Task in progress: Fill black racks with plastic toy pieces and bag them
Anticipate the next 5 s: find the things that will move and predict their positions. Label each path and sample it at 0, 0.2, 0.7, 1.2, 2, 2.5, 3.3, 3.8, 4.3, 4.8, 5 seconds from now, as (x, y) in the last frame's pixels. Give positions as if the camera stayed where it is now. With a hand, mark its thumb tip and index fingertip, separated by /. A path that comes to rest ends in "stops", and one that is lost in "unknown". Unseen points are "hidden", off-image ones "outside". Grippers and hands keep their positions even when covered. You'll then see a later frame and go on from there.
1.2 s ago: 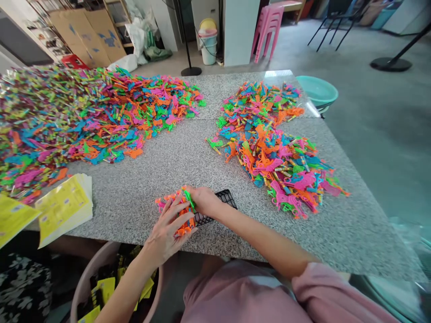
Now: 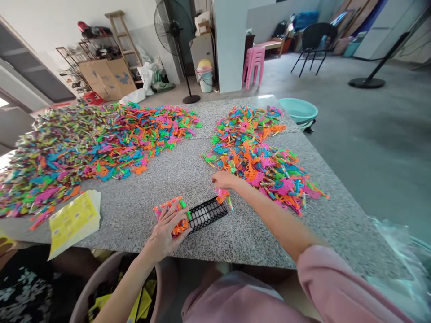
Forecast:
pink and orange toy pieces: (223, 195) (223, 191) (206, 208) (191, 227) hidden hidden hidden hidden hidden hidden hidden
pink toy pieces: hidden hidden hidden hidden (249, 178) (207, 202) hidden hidden hidden hidden hidden
orange toy pieces: hidden hidden hidden hidden hidden hidden hidden hidden (213, 206) (195, 220) (190, 222)
left hand: (188, 227)/(190, 219) (188, 228)/(190, 218) (188, 227)/(189, 222) (190, 228)/(195, 213) (192, 227)/(193, 217) (191, 228)/(194, 218) (191, 228)/(193, 218) (192, 228)/(193, 219) (190, 226)/(192, 221) (192, 225)/(196, 208) (196, 226)/(196, 213)
right hand: (220, 184)/(216, 183) (227, 200)/(230, 191) (198, 225)/(198, 219) (195, 227)/(193, 224) (256, 186)/(252, 186) (200, 208)/(199, 207) (236, 187)/(236, 178) (256, 179)/(254, 178) (207, 217)/(207, 213) (198, 224)/(196, 221) (198, 229)/(193, 225)

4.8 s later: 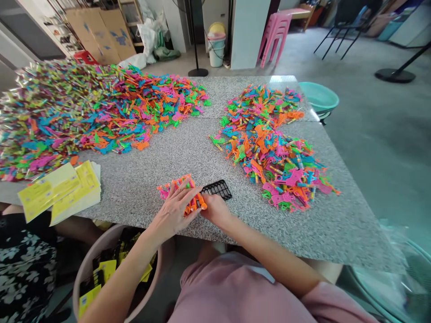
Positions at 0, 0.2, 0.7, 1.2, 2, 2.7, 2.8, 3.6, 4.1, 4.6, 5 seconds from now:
orange and pink toy pieces: hidden hidden hidden (255, 181) (200, 185) hidden hidden hidden hidden hidden hidden
green and orange toy pieces: (218, 141) (218, 141) (218, 141) (218, 141) (218, 141) hidden hidden (202, 200) stops
pink and green toy pieces: hidden hidden hidden hidden hidden hidden hidden hidden (274, 193) (274, 194) (260, 199)
left hand: (198, 206)/(203, 190) (202, 208)/(202, 195) (200, 208)/(200, 197) (198, 209)/(199, 197) (197, 210)/(199, 197) (195, 208)/(201, 199) (194, 209)/(201, 200) (199, 206)/(204, 194) (202, 206)/(204, 199) stops
right hand: (202, 206)/(199, 203) (202, 211)/(196, 206) (244, 177)/(243, 173) (270, 177)/(259, 177) (199, 191)/(196, 189) unknown

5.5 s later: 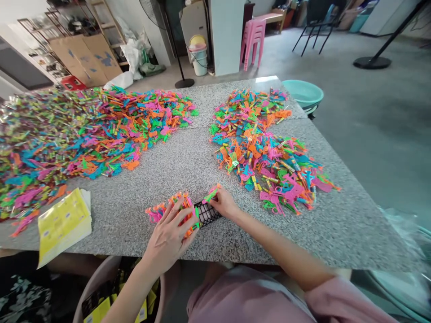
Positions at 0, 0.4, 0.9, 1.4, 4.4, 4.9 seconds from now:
pink and green toy pieces: (212, 195) (198, 198) (193, 201) hidden hidden hidden
pink and blue toy pieces: hidden hidden hidden (230, 194) (200, 218) (200, 218)
left hand: (193, 227)/(198, 221) (194, 228)/(198, 222) (196, 226)/(200, 219) (195, 226)/(200, 222) (198, 227)/(202, 213) (197, 226)/(203, 214)
right hand: (209, 202)/(209, 199) (196, 206)/(193, 202) (227, 186)/(221, 182) (236, 200)/(237, 201) outside/(372, 310) (262, 187)/(258, 185)

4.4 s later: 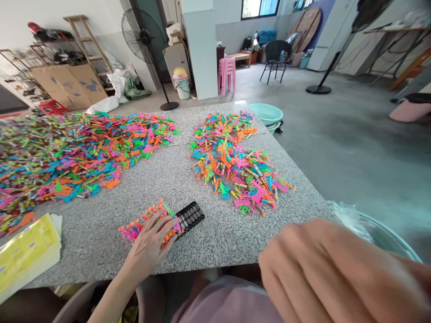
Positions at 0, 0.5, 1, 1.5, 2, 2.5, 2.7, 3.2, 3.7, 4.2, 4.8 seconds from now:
blue and green toy pieces: hidden hidden (209, 196) (176, 210) (171, 207) stops
orange and blue toy pieces: hidden hidden hidden hidden hidden (214, 201) (201, 200) (194, 209) (179, 225) (178, 229) (178, 229)
left hand: (174, 234)/(179, 222) (173, 234)/(179, 222) (173, 234)/(178, 218) (172, 233)/(178, 218) (174, 234)/(180, 219) (174, 233)/(179, 220) (174, 233)/(180, 221) (174, 233)/(180, 221) (181, 235)/(182, 212) (178, 229)/(181, 217) (174, 233)/(178, 223)
right hand: (281, 271)/(282, 265) (234, 193)/(232, 192) (202, 209)/(201, 205) (178, 215)/(172, 211) (210, 203)/(204, 194) (209, 191)/(208, 196) (207, 206)/(201, 204) (189, 224)/(194, 216) (190, 230)/(184, 226) (201, 210)/(192, 204) (206, 190)/(206, 194)

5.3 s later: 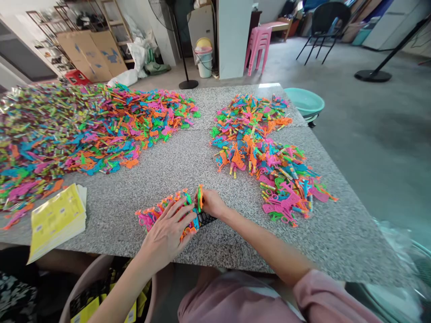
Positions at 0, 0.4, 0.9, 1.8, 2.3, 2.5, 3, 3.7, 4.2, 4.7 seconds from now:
green and orange toy pieces: (200, 198) (193, 199) (195, 196) (190, 198) hidden hidden hidden hidden hidden hidden
orange toy pieces: hidden hidden hidden (237, 160) (209, 211) (199, 216) (198, 217) (193, 219) hidden hidden
pink and blue toy pieces: hidden hidden hidden hidden hidden hidden hidden (232, 182) (199, 200) (194, 204)
left hand: (192, 229)/(197, 218) (192, 228)/(196, 218) (191, 227)/(196, 217) (194, 229)/(196, 219) (195, 229)/(198, 219) (198, 234)/(199, 211) (200, 230)/(202, 207) (192, 232)/(195, 215) stops
right hand: (198, 205)/(194, 202) (194, 203)/(190, 199) (194, 203)/(190, 203) (235, 166)/(237, 164) (205, 223)/(205, 217) (203, 223)/(200, 215) (202, 222)/(197, 217) (231, 199)/(232, 199) (195, 206)/(193, 204) (194, 205)/(190, 203)

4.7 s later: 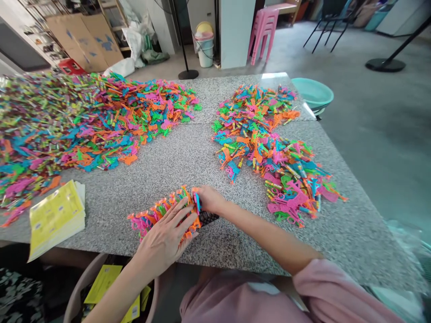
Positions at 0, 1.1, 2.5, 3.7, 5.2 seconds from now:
pink and blue toy pieces: (233, 170) (215, 207) hidden hidden hidden
orange and blue toy pieces: hidden hidden (212, 168) (196, 199) hidden
left hand: (194, 232)/(200, 215) (194, 231)/(200, 216) (196, 223)/(202, 212) (194, 227)/(202, 212) (195, 222)/(203, 213)
right hand: (196, 203)/(192, 201) (209, 217)/(207, 218) (219, 168)/(218, 164) (197, 200)/(196, 202) (192, 203)/(191, 205)

